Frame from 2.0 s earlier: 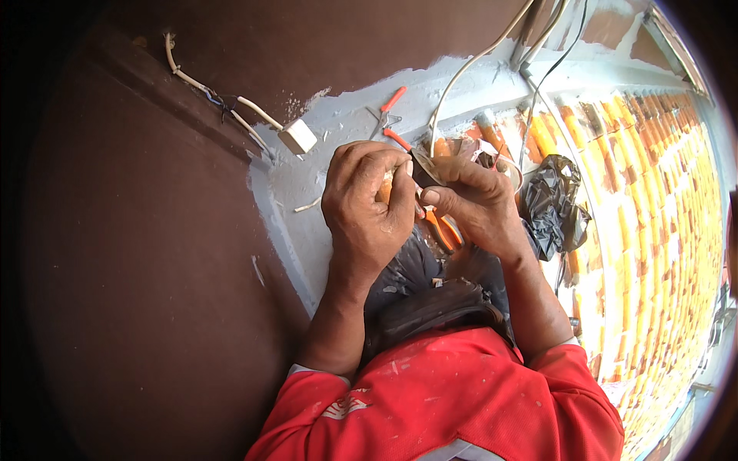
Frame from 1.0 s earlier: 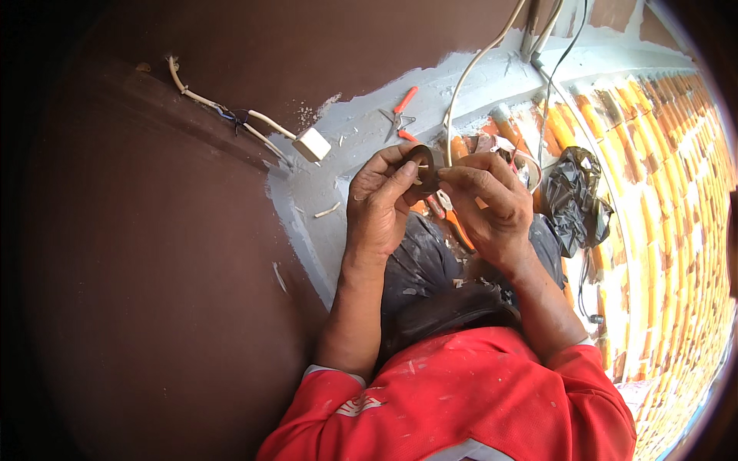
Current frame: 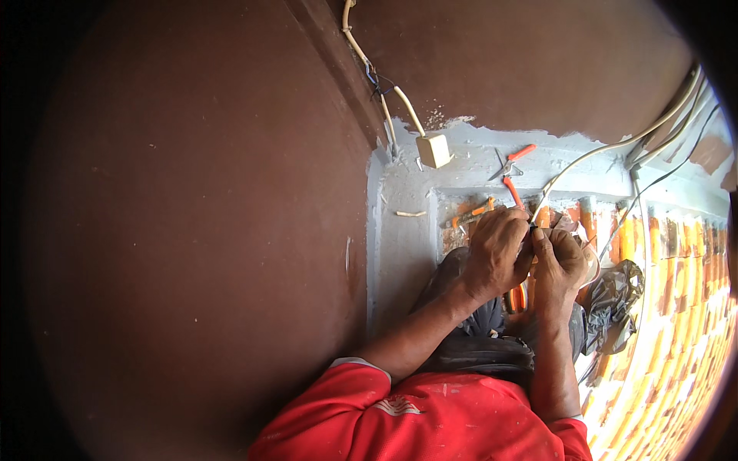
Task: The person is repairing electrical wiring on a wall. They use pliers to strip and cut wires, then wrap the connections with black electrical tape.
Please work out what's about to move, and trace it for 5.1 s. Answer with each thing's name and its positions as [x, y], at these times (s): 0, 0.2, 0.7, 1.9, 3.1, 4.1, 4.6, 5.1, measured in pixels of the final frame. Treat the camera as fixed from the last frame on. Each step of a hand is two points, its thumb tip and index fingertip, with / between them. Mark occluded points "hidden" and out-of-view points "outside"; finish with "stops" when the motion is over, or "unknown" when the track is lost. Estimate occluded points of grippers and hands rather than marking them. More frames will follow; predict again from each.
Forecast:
roll of black electrical tape: [529, 239] [528, 243] [527, 232] [508, 269] [558, 265] [622, 267] hidden hidden
strip of black electrical tape: hidden hidden hidden [498, 230] [495, 223] [563, 244] [579, 262] [598, 284]
left hand: [531, 237]/[525, 228] [531, 240]/[526, 226] [516, 225]/[515, 220] [489, 204]/[493, 206] [430, 183]/[431, 184] [491, 205]/[500, 209] [600, 240]/[615, 234] [629, 264]/[633, 265]
right hand: [539, 231]/[534, 237] [536, 235]/[532, 240] [532, 248]/[554, 224] [523, 270]/[514, 283] [560, 261]/[552, 263] [621, 270]/[629, 270] [653, 262]/[662, 247] [639, 254]/[646, 243]

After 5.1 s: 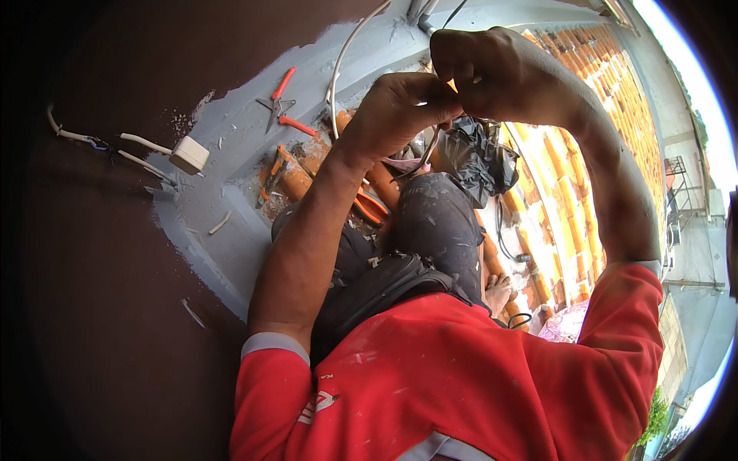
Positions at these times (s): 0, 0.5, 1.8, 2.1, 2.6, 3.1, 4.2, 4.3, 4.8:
roll of black electrical tape: hidden hidden [324, 171] [315, 170] [293, 168] stops
strip of black electrical tape: [429, 151] hidden [221, 150] [221, 151] [180, 133] [116, 114] [217, 129] [223, 127] [241, 135]
left hand: [454, 107]/[461, 105] [313, 102]/[310, 113] [201, 109]/[210, 102] [195, 107]/[201, 99] [106, 225]/[109, 193] [120, 180]/[119, 175] [188, 140]/[200, 135] [187, 145]/[207, 136] [218, 133]/[225, 132]
right hand: [458, 90]/[460, 74] [355, 175]/[360, 165] [328, 178]/[336, 169] [221, 123]/[220, 124] [179, 131]/[178, 133] [114, 111]/[126, 104] [227, 125]/[222, 123] [233, 126]/[224, 123] [246, 132]/[234, 115]

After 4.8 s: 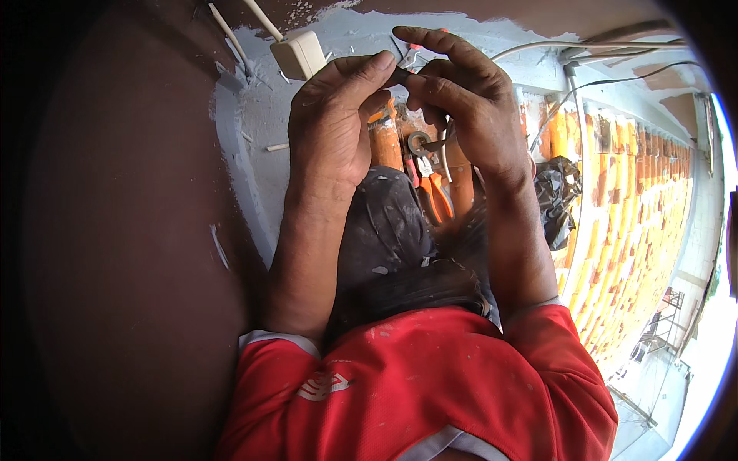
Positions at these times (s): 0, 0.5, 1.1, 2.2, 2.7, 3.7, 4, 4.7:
strip of black electrical tape: [405, 78] [344, 52] hidden hidden hidden [251, 66] [226, 68] [222, 76]
orange-handled pliers: [432, 187] [431, 180] [372, 87] [177, 26] [185, 18] [397, 134] [386, 130] [419, 137]
left hand: [381, 58]/[386, 61] [357, 51]/[346, 58] [304, 49]/[295, 49] [332, 37]/[330, 32] [343, 37]/[339, 33] [232, 45]/[229, 48] [209, 50]/[206, 56] [185, 55]/[181, 67]
right hand: [417, 81]/[402, 49] [424, 196]/[442, 190] [395, 144]/[355, 118] [206, 51]/[182, 42] [208, 37]/[184, 40] [408, 155]/[409, 144] [399, 148]/[402, 137] [428, 148]/[426, 144]

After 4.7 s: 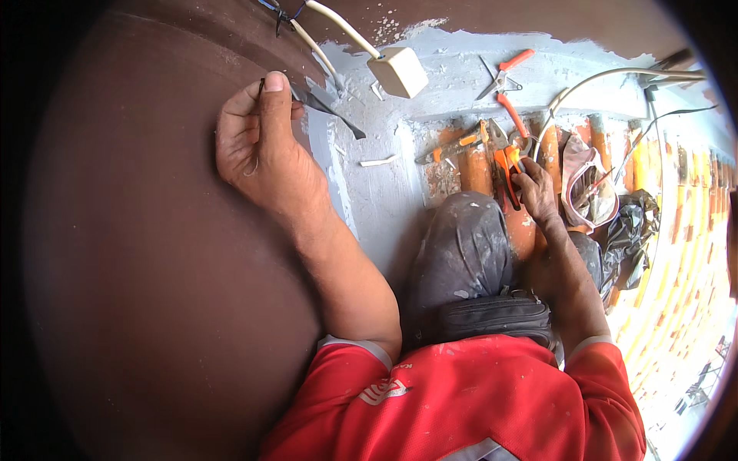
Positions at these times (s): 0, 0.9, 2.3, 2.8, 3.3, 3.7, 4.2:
strip of black electrical tape: [318, 105] [310, 196] hidden hidden hidden hidden [420, 200]
short piece of white cable sheath: [378, 161] [371, 175] [541, 226] [512, 210] [485, 196] [545, 199] [521, 163]
left hand: [276, 82]/[273, 92] [272, 125]/[278, 104] [498, 186]/[515, 169] [504, 177]/[511, 176] [469, 158]/[475, 158] [498, 156]/[516, 160] [406, 129]/[448, 116]
right hand: [517, 176]/[515, 171] [387, 175]/[387, 166] [531, 180]/[531, 173] [547, 174]/[551, 160] [510, 149]/[508, 147] [533, 139]/[518, 141] [540, 124]/[524, 124]

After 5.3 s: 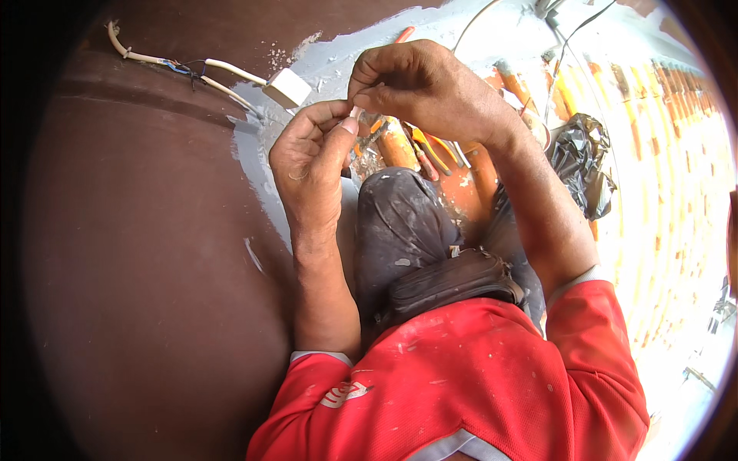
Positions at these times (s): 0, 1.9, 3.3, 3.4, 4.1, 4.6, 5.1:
orange-handled pliers: [429, 144] [429, 150] [373, 151] stops
red-handled scissors: [399, 40] [399, 40] [390, 68] [391, 66] [374, 124] [381, 122] [349, 84]
short piece of white cable sheath: [354, 112] [361, 126] [343, 102] [341, 101] [371, 99] [365, 108] [335, 109]
left hand: [348, 114]/[351, 104] [354, 135]/[356, 136] [336, 120]/[340, 122] [333, 118]/[338, 121] [360, 113]/[363, 113] [361, 113]/[364, 113] [323, 110]/[329, 108]
right hand: [359, 104]/[359, 103] [448, 158]/[432, 164] [414, 80]/[404, 53] [415, 77]/[409, 55] [418, 155]/[413, 140] [417, 149]/[413, 133] [345, 126]/[364, 111]

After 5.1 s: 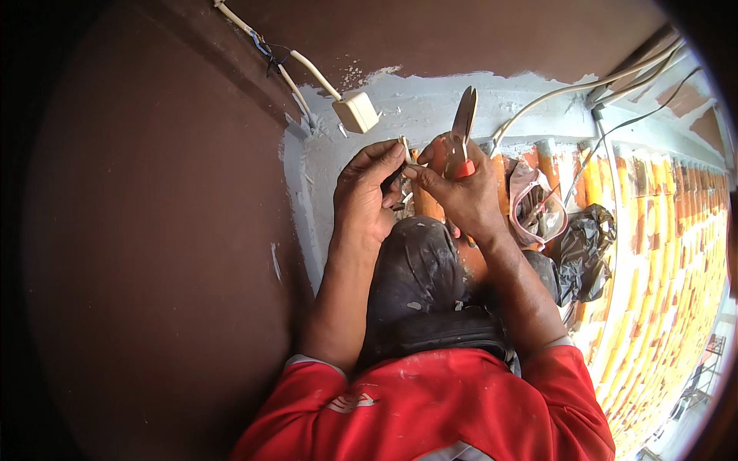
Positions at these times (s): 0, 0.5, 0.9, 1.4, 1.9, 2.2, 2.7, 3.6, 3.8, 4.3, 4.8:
strip of black electrical tape: hidden hidden hidden [334, 178] [326, 175] [322, 174] [315, 171] hidden hidden hidden hidden
red-handled scissors: [459, 150] [456, 129] [425, 103] [451, 134] [419, 159] [371, 172] [429, 152] [473, 134] stops
short piece of white cable sheath: [406, 150] [401, 142] [375, 136] [325, 129] [311, 125] [315, 125] [302, 128] [349, 130] [338, 113] [294, 70] [271, 33]
left hand: [396, 146]/[400, 145] [398, 146]/[401, 145] [359, 141]/[366, 129] [328, 134]/[331, 126] [315, 132]/[314, 122] [317, 133]/[316, 119] [306, 136]/[304, 123] [346, 141]/[339, 132] [332, 123]/[323, 112] [299, 85]/[287, 78] [310, 89]/[293, 83]
right hand: [411, 169]/[431, 161] [415, 157]/[425, 147] [385, 138]/[394, 129] [442, 144]/[449, 152] [414, 174]/[405, 188] [370, 189]/[371, 214] [427, 174]/[420, 181] [396, 147]/[392, 125] [351, 121]/[342, 100] [303, 66]/[299, 54] [282, 17]/[278, 20]

